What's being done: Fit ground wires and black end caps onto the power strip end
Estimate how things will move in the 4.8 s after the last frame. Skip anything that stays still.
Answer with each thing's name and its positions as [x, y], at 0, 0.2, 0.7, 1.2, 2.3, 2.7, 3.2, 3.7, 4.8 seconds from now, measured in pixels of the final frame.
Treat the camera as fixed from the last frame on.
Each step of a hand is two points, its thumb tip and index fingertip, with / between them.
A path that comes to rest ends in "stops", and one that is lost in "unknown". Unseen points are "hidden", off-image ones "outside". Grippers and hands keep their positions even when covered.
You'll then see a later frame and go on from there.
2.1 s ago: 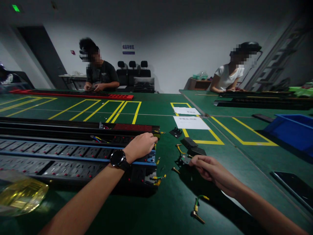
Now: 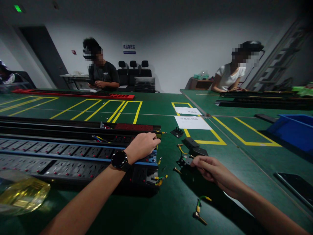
right hand: [192, 160]/[193, 167] [191, 160]/[193, 168] [191, 159]/[191, 168] [191, 157]/[190, 165] [164, 188]/[160, 190] [166, 182]/[163, 184] [167, 176]/[166, 182] [165, 175]/[166, 181] [167, 176]/[164, 178]

